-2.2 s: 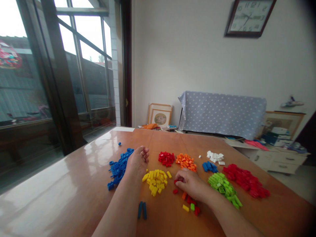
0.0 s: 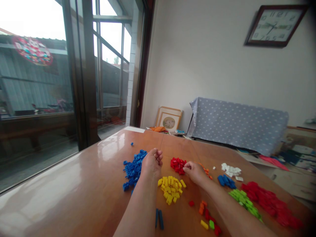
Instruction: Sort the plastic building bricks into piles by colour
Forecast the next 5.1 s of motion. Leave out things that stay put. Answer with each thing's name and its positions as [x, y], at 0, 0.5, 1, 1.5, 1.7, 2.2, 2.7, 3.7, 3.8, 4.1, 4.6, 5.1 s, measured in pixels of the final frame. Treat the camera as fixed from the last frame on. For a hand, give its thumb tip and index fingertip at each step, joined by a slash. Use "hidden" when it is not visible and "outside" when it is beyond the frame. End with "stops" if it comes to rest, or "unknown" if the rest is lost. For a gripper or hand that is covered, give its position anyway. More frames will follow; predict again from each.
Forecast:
orange brick: [201, 209] [201, 209] [201, 209] [201, 209] [201, 209] [201, 209] [201, 209] [201, 209] [202, 208] [202, 205] [203, 199] [209, 177]
left hand: [158, 149]/[157, 151] [158, 149]/[157, 151] [158, 150]/[157, 151] [158, 150]/[158, 151] [158, 150]/[157, 151] [158, 150]/[158, 151] [158, 150]/[158, 151] [161, 150]/[160, 151] [161, 150]/[160, 151] [162, 150]/[161, 151] [164, 151]/[163, 152] [165, 151]/[164, 152]
right hand: [185, 169]/[185, 170] [184, 166]/[183, 166] [188, 163]/[185, 165] [189, 176]/[190, 177] [191, 176]/[191, 177] [190, 170]/[187, 170] [190, 172]/[189, 173] [205, 198]/[204, 198] [204, 209]/[203, 202] [200, 200]/[200, 198] [207, 202]/[204, 201] [212, 178]/[208, 175]

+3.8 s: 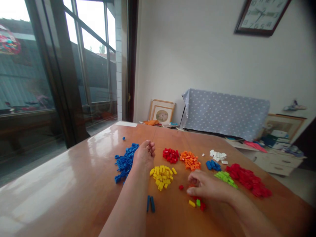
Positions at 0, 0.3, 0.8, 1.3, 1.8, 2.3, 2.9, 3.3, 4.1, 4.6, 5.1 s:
red brick: hidden hidden hidden [200, 198] [200, 198] [200, 198] [200, 198] [200, 198] [200, 198] [198, 193] [193, 182]
red brick: [202, 207] [202, 207] [202, 207] [202, 207] [202, 207] [202, 207] [202, 207] [202, 207] [202, 207] [200, 195] [197, 186]
orange brick: [190, 190] [191, 188] [191, 183] [197, 163] hidden hidden hidden hidden hidden hidden hidden
orange brick: [192, 186] [192, 186] [192, 186] [192, 186] [191, 185] [196, 164] hidden hidden hidden hidden hidden
small orange brick: hidden hidden [187, 186] [187, 186] [187, 186] [187, 186] [188, 168] [193, 161] hidden hidden hidden
right hand: [191, 191]/[191, 185] [188, 184]/[188, 182] [195, 185]/[192, 184] [199, 164]/[196, 162] [192, 187]/[190, 185] [196, 167]/[193, 164] [193, 172]/[189, 170] [196, 165]/[192, 161] [195, 176]/[193, 175] [204, 201]/[195, 191] [201, 187]/[193, 181]

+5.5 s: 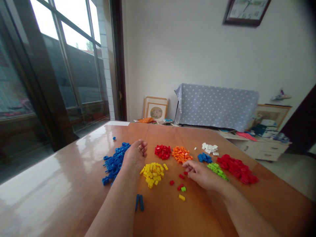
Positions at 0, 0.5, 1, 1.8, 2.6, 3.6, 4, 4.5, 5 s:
red brick: [186, 174] [187, 175] [182, 167] [181, 161] [183, 160] [182, 160] [181, 162] [185, 160] [179, 162]
left hand: [143, 142]/[142, 142] [143, 141]/[143, 142] [159, 144]/[157, 146] [182, 161]/[181, 165] [185, 162]/[182, 165] [183, 159]/[180, 163] [181, 164]/[178, 167] [154, 142]/[154, 144] [142, 141]/[142, 141]
right hand: [189, 175]/[183, 170] [190, 175]/[188, 174] [183, 167]/[184, 167] [184, 161]/[183, 163] [188, 158]/[185, 164] [186, 157]/[184, 163] [183, 160]/[182, 164] [187, 158]/[186, 161] [179, 161]/[181, 163]

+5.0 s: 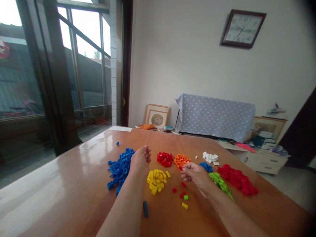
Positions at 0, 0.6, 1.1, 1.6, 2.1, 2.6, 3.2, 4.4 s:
red brick: [183, 195] [183, 195] [183, 195] [183, 195] [183, 195] [183, 195] [182, 191] [174, 162]
red brick: [183, 184] [183, 184] [183, 184] [181, 178] hidden hidden hidden hidden
red brick: [182, 169] [170, 158] hidden hidden hidden hidden hidden hidden
right hand: [183, 168]/[184, 170] [171, 158]/[170, 160] [181, 172]/[181, 174] [180, 177]/[181, 178] [172, 160]/[171, 160] [182, 186]/[183, 186] [181, 186]/[183, 190] [172, 166]/[172, 165]

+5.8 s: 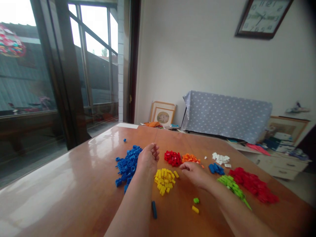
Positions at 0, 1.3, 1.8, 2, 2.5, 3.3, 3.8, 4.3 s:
left hand: [156, 144]/[155, 145] [166, 145]/[165, 146] [170, 146]/[168, 148] [170, 147]/[168, 148] [169, 147]/[167, 148] [162, 144]/[159, 144] stops
right hand: [183, 171]/[180, 172] [202, 198]/[198, 197] [231, 174]/[231, 174] [230, 178]/[229, 177] [230, 174]/[229, 176] [211, 194]/[208, 191] [205, 210]/[203, 204] [197, 203]/[194, 202]

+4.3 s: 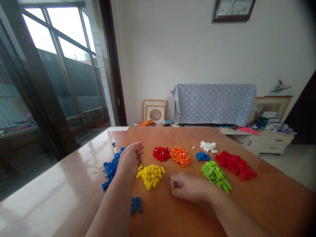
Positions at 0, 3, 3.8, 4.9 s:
left hand: [141, 144]/[141, 144] [145, 171]/[149, 169] [148, 172]/[151, 173] [144, 172]/[147, 174]
right hand: [179, 192]/[177, 192] [168, 183]/[168, 174] [162, 188]/[164, 162] [157, 192]/[161, 162]

